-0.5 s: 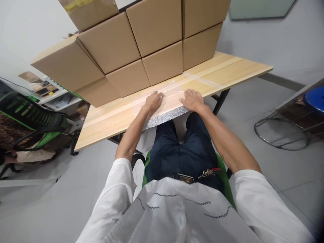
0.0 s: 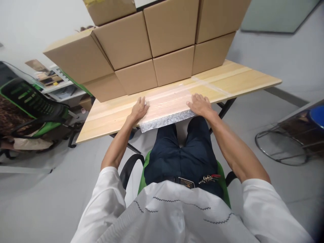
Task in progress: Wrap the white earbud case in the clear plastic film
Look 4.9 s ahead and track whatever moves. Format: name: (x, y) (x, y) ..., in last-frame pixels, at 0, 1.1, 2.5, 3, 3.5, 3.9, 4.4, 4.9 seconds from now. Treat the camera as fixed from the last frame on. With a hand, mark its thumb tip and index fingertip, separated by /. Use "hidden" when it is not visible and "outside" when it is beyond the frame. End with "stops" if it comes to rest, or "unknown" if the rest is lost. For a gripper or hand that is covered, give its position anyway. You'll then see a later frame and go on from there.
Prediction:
left hand: (147, 105)/(144, 98) (152, 108)/(151, 103) (152, 109)/(150, 104) (153, 110)/(151, 104) (152, 109)/(151, 104) (150, 106)/(143, 95) (154, 106)/(149, 96) (152, 106)/(146, 97)
right hand: (187, 102)/(191, 95) (174, 100)/(177, 93) (160, 102)/(163, 95) (177, 96)/(181, 89) (182, 95)/(187, 89) (177, 95)/(183, 89) (169, 95)/(173, 89) (183, 92)/(188, 88)

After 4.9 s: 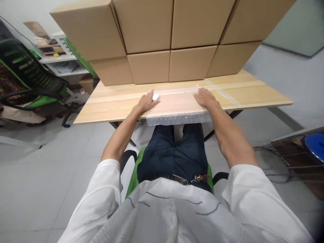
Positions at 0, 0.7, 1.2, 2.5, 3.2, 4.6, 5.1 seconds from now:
white earbud case: (155, 97) (156, 95) (157, 91) (160, 87) stops
clear plastic bubble film: (178, 105) (177, 105) (176, 101) (177, 98) (176, 98) (181, 97) (181, 97)
left hand: (159, 100)/(154, 90) (159, 99)/(155, 90) (161, 94)/(156, 87) (158, 101)/(154, 97) (157, 102)/(153, 97) (157, 101)/(154, 95) (156, 100)/(155, 98)
right hand: (193, 93)/(198, 89) (189, 101)/(193, 95) (188, 96)/(195, 91) (191, 101)/(195, 94) (190, 99)/(195, 93) (192, 97)/(197, 92) (196, 95)/(197, 92)

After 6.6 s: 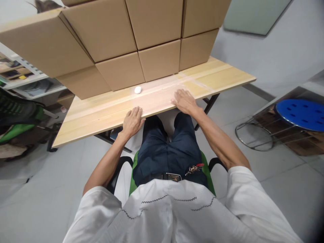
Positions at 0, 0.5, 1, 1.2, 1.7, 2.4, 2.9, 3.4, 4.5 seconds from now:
left hand: (143, 119)/(142, 109) (143, 120)/(141, 110) (141, 119)/(141, 110) (142, 119)/(141, 110) (143, 120)/(141, 111) (147, 121)/(143, 111) (145, 121)/(142, 113) (145, 120)/(143, 112) (145, 106)/(142, 107)
right hand: (170, 99)/(173, 93) (183, 97)/(185, 91) (182, 97)/(184, 91) (185, 96)/(185, 92) (201, 93)/(201, 92) (168, 106)/(166, 100) (169, 106)/(168, 99) (170, 103)/(167, 100) (172, 104)/(169, 102)

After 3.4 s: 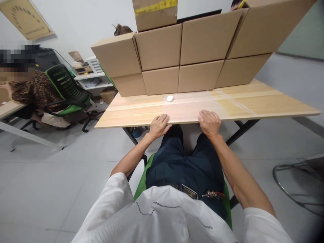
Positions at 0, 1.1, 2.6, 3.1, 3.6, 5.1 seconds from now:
white earbud case: (170, 99) (170, 99) (169, 100) (173, 103) (182, 111) (224, 147)
left hand: (169, 125)/(170, 118) (173, 112)/(170, 112) (173, 100)/(169, 98) (174, 94)/(174, 101) unknown
right hand: (199, 115)/(196, 112) (201, 116)/(198, 113) (200, 116)/(197, 113) (200, 115)/(197, 112) (181, 116)/(181, 104) (221, 146)/(220, 149)

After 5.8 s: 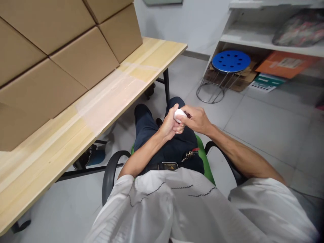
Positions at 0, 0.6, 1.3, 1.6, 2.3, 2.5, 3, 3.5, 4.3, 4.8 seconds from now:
white earbud case: (180, 115) (191, 117) (191, 117) (188, 117) (183, 113) (183, 112) (179, 112) (174, 110) (166, 112) (165, 114)
left hand: (178, 97)/(181, 118) (191, 98)/(195, 118) (192, 99)/(196, 118) (187, 98)/(194, 117) (181, 97)/(191, 113) (181, 96)/(189, 110) (186, 104)/(181, 103) (178, 105)/(175, 113) (171, 109)/(168, 114) (159, 103)/(167, 113)
right hand: (175, 116)/(180, 117) (187, 116)/(191, 119) (187, 115)/(192, 119) (184, 114)/(189, 118) (185, 111)/(184, 111) (181, 116)/(181, 110) (182, 110)/(176, 110) (174, 109)/(172, 108) (167, 106)/(167, 111) (166, 111)/(161, 110)

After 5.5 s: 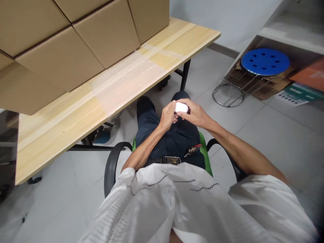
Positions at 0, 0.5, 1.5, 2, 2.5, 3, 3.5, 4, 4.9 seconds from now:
white earbud case: (181, 108) (182, 107) (178, 107) (177, 107) (171, 108) (148, 100) (111, 94) (111, 97) (112, 98)
left hand: (178, 95)/(179, 107) (180, 97)/(179, 108) (177, 98)/(177, 104) (183, 107)/(180, 102) (164, 102)/(168, 106) (115, 92)/(121, 95) (94, 104)/(97, 102) (104, 109)/(106, 106) (107, 110)/(110, 110)
right hand: (176, 113)/(174, 104) (182, 100)/(175, 103) (180, 104)/(172, 100) (180, 102)/(173, 100) (163, 108)/(168, 111) (142, 99)/(147, 100) (102, 91)/(106, 90) (106, 94)/(109, 94) (115, 99)/(112, 96)

